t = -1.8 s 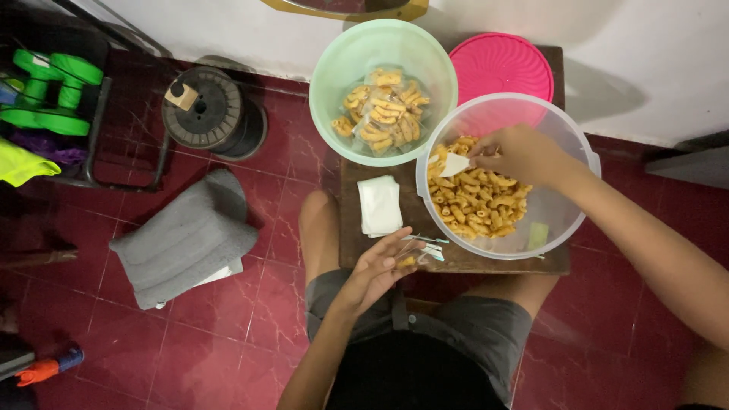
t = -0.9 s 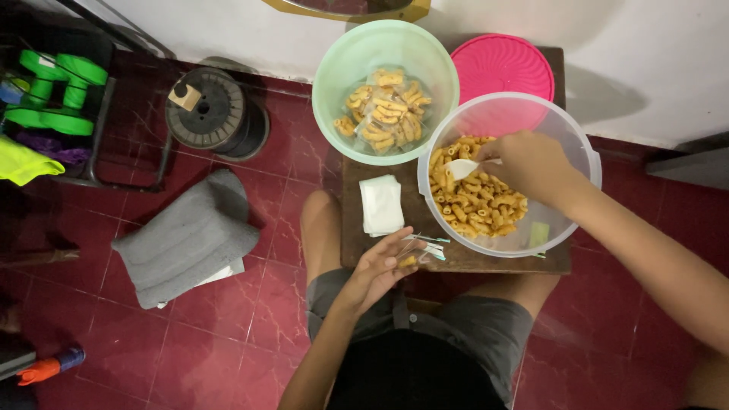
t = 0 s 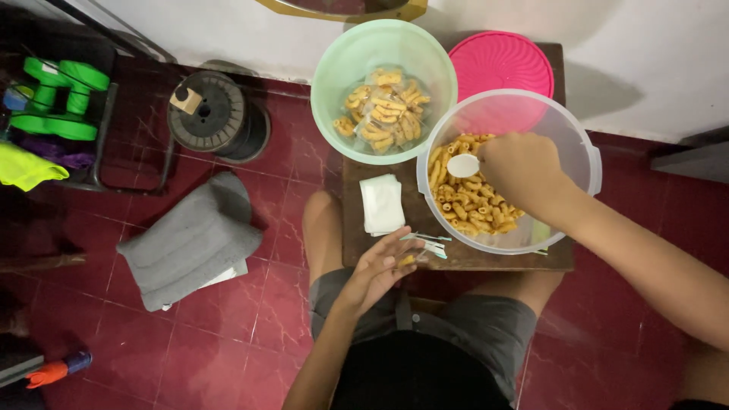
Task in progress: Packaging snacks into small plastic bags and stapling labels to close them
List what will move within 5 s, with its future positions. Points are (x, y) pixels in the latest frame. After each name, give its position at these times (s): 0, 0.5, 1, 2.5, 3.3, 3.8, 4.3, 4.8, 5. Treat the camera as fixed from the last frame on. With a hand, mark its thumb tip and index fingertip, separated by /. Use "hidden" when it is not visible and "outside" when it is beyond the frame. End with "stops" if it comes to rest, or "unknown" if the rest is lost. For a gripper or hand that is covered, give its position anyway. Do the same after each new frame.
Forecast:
white plastic spoon: (470, 165) (447, 171) (462, 174) (497, 271) (486, 300) (496, 296) (465, 298) (456, 306) (456, 302)
small clear plastic snack bag: (412, 257) (413, 258) (409, 256) (441, 294) (438, 305) stops
left hand: (391, 261)/(409, 230) (391, 262)/(407, 229) (388, 260)/(404, 229) (413, 291)/(440, 257) (412, 301)/(446, 263) (414, 303)/(446, 274) (412, 299)/(449, 270) stops
right hand: (485, 161)/(499, 165) (463, 161)/(465, 165) (470, 173)/(472, 170) (513, 283)/(500, 263) (505, 324)/(502, 306) (553, 312)/(521, 300) (508, 292)/(488, 299) (488, 299)/(475, 302) (492, 299)/(476, 298)

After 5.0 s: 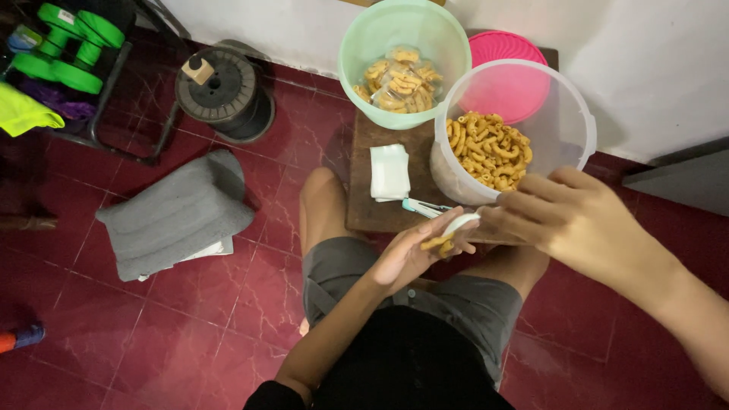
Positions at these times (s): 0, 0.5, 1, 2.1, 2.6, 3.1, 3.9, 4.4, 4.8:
white plastic spoon: (472, 219) (475, 209) (508, 184) (529, 198) (537, 197) (532, 197) (551, 198) (631, 191) (561, 131)
small clear plastic snack bag: (444, 241) (450, 242) (444, 224) (460, 196) (458, 205) (462, 212) (468, 210) (452, 199) (427, 193)
left hand: (431, 228)/(462, 209) (444, 239)/(466, 209) (432, 229)/(446, 192) (451, 213)/(450, 191) (445, 212)/(441, 198) (453, 222)/(451, 204) (453, 218)/(455, 198) (426, 202)/(437, 188) (405, 193)/(413, 185)
right hand: (505, 214)/(491, 212) (503, 207)/(489, 199) (528, 193)/(517, 208) (455, 207)/(497, 221) (463, 209)/(505, 222) (464, 210)/(506, 220) (465, 209)/(514, 218) (613, 202)/(581, 204) (579, 131)/(578, 146)

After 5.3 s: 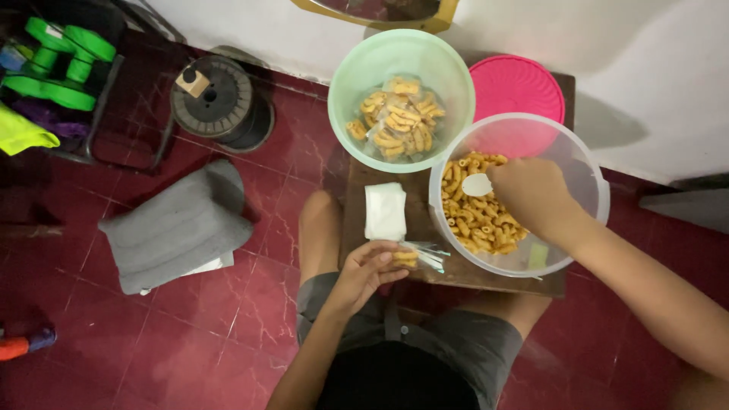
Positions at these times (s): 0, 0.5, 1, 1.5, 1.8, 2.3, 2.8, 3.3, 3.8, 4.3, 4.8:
white plastic spoon: (484, 184) (470, 178) (472, 172) (467, 174) (463, 171) (462, 184) (479, 190) (516, 222) (520, 282) (525, 300) (518, 304)
small clear plastic snack bag: (411, 257) (406, 256) (401, 256) (397, 258) (398, 260) (394, 262) (400, 258) (421, 253) (433, 266) (444, 269) (458, 275)
left hand: (389, 255)/(396, 246) (384, 253)/(393, 244) (379, 255)/(387, 245) (376, 257)/(385, 246) (378, 260)/(386, 248) (372, 262)/(381, 250) (380, 258)/(389, 247) (398, 263)/(408, 245) (406, 262)/(421, 263) (414, 268)/(439, 247) (429, 279)/(455, 250)
right hand: (507, 180)/(506, 184) (498, 176)/(497, 186) (495, 165)/(504, 171) (480, 172)/(487, 169) (477, 168)/(479, 160) (478, 182)/(473, 176) (488, 189)/(488, 179) (532, 205)/(528, 201) (538, 246)/(529, 240) (539, 256)/(531, 243) (533, 265)/(529, 251)

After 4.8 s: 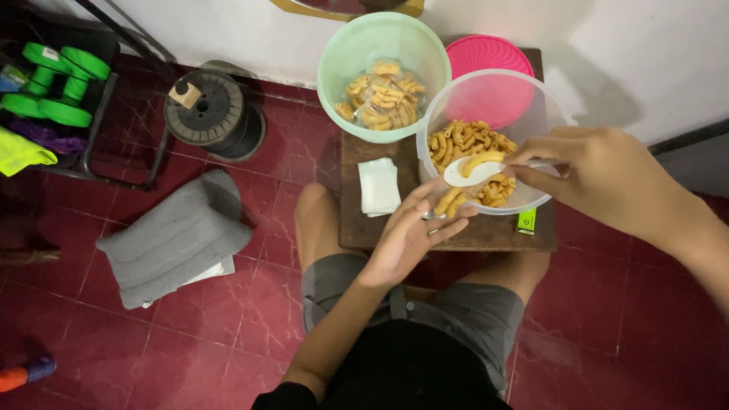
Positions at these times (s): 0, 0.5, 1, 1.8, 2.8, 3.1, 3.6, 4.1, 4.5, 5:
white plastic spoon: (500, 166) (494, 168) (481, 171) (507, 156) (446, 200) stops
small clear plastic snack bag: (451, 200) (453, 203) (452, 205) (446, 210) (456, 195) (462, 203) (470, 214) (463, 205) (457, 215) (452, 211)
left hand: (425, 205)/(446, 182) (435, 208)/(446, 190) (437, 211)/(446, 194) (433, 209)/(444, 195) (445, 195)/(452, 180) (453, 206)/(459, 189) (472, 213)/(470, 184) (461, 196)/(459, 189) (457, 210)/(461, 190) (445, 200)/(446, 190)
right hand: (517, 178)/(512, 168) (518, 179)/(507, 155) (538, 186)/(477, 175) (549, 167)/(533, 144) (517, 148)/(519, 129) (482, 192)/(520, 159) (483, 185)/(533, 155) (482, 199)/(512, 158) (473, 198)/(513, 170) (473, 197)/(493, 170)

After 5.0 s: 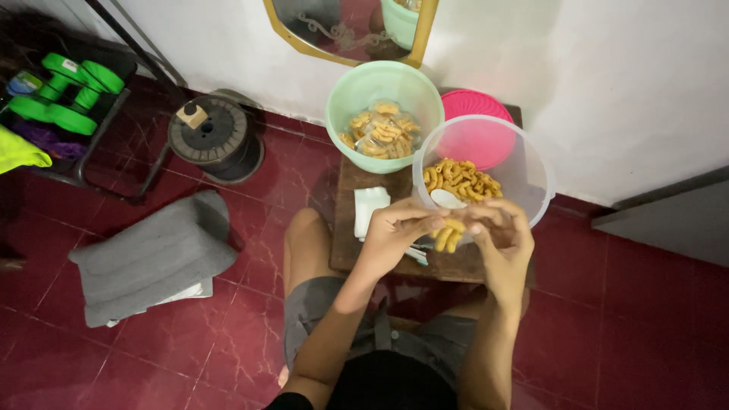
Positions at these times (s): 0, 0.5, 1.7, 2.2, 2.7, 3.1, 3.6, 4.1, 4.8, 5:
small clear plastic snack bag: (449, 232) (451, 231) (450, 258) (448, 250) (456, 237) (446, 241) (438, 241) (437, 236) (448, 239) (450, 241)
left hand: (443, 221)/(444, 213) (442, 220)/(441, 209) (442, 238)/(445, 228) (439, 232)/(442, 209) (449, 236)/(444, 206) (464, 246)/(460, 204) (446, 243)/(445, 184) (451, 243)/(444, 184) stops
right hand: (468, 220)/(486, 198) (465, 230)/(490, 205) (469, 242)/(471, 239) (473, 240)/(480, 226) (448, 253)/(480, 207) (448, 249)/(470, 203) (441, 246)/(464, 201) (438, 253)/(467, 201) (441, 253)/(465, 207) (443, 254)/(468, 207)

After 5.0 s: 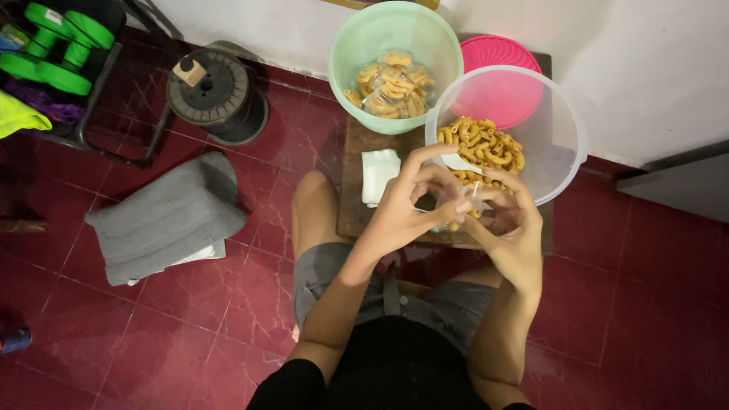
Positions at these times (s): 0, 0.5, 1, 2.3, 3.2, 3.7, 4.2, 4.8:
small clear plastic snack bag: (467, 207) (459, 211) (464, 212) (459, 209) (424, 182) (422, 182) (427, 187) (476, 225)
teal and white stapler: (439, 229) (439, 229) (439, 229) (439, 229) (439, 229) (406, 213) (494, 260) (577, 261)
left hand: (466, 208)/(456, 144) (468, 202)/(436, 122) (466, 206)/(458, 149) (453, 195)/(452, 172) (414, 172)/(410, 146) (414, 172)/(409, 148) (427, 186)/(423, 165) (479, 266)/(495, 257)
right hand: (458, 221)/(488, 169) (453, 225)/(483, 169) (473, 207)/(505, 168) (491, 214)/(494, 197) (410, 228)/(418, 202) (399, 220)/(416, 206) (540, 273)/(480, 251) (626, 292)/(578, 240)

